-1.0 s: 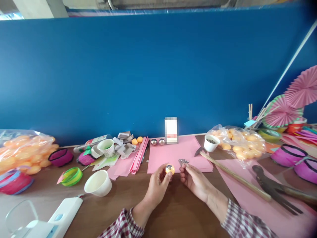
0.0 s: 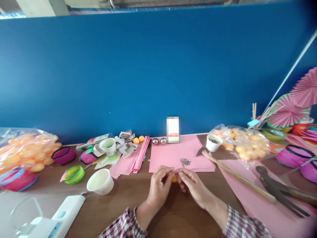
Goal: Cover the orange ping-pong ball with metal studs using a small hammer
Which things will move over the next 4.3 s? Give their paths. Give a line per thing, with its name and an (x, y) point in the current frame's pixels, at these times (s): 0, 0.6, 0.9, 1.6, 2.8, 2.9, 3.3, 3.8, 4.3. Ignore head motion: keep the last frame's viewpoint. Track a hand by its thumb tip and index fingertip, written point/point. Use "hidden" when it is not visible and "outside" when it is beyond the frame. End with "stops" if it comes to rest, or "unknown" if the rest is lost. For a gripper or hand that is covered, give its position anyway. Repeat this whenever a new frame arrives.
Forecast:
orange ping-pong ball with metal studs: (175, 178) (175, 178) (174, 174) (171, 172) (173, 174) stops
left hand: (173, 174)/(175, 170) (166, 168)/(168, 169) (171, 172)/(172, 168) (173, 174)/(173, 167) (174, 175)/(174, 169) stops
right hand: (180, 173)/(174, 175) (184, 167)/(183, 167) (177, 180)/(175, 168) (185, 171)/(180, 163) (186, 163)/(182, 164) (188, 162)/(184, 164) (187, 162)/(181, 157) (187, 162)/(184, 165) (189, 163)/(184, 160)

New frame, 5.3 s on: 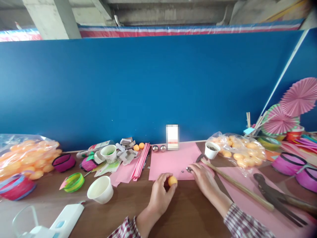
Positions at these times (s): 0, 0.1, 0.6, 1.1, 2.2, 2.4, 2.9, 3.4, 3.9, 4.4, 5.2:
orange ping-pong ball with metal studs: (172, 181) (172, 181) (173, 181) (173, 181) (172, 181) (172, 181) (171, 177) (170, 176) stops
small silver metal stud: (182, 171) (182, 171) (182, 171) hidden hidden hidden (178, 175) stops
left hand: (173, 183)/(174, 176) (174, 183)/(174, 176) (174, 183)/(174, 176) (174, 183)/(174, 176) (174, 183)/(174, 175) (173, 182)/(173, 175) (171, 179)/(171, 169) stops
right hand: (195, 171)/(188, 168) (195, 171)/(189, 167) (198, 169)/(191, 168) (186, 172)/(182, 174) (186, 172)/(183, 174) (185, 172)/(182, 174) (182, 177)/(179, 177) (179, 179)/(177, 180) (179, 179)/(177, 180) (178, 180)/(177, 181) (179, 178)/(179, 180)

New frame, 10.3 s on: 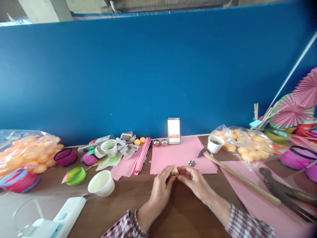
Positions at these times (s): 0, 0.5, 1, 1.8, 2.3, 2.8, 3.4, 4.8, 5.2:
right hand: (178, 177)/(176, 170) (178, 176)/(176, 170) (177, 176)/(176, 170) (178, 177)/(176, 171) (178, 174)/(176, 170) (178, 177)/(178, 173) (180, 174)/(177, 167) (178, 178)/(175, 169) (187, 170)/(183, 162)

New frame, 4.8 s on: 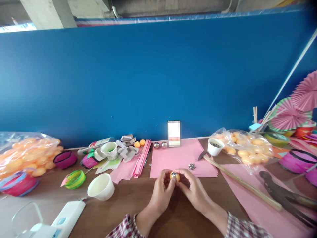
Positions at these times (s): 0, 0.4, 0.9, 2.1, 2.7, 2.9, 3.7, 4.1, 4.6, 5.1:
small silver metal stud: hidden hidden hidden hidden hidden hidden hidden hidden (195, 164) (180, 175)
right hand: (178, 181)/(175, 173) (187, 173)/(183, 165) (197, 166)/(193, 167) (198, 168)/(191, 167) (198, 169)/(192, 168) (198, 170)/(190, 167) (200, 169)/(197, 168) (200, 171)/(196, 170) (198, 167)/(197, 167) (182, 176)/(183, 180)

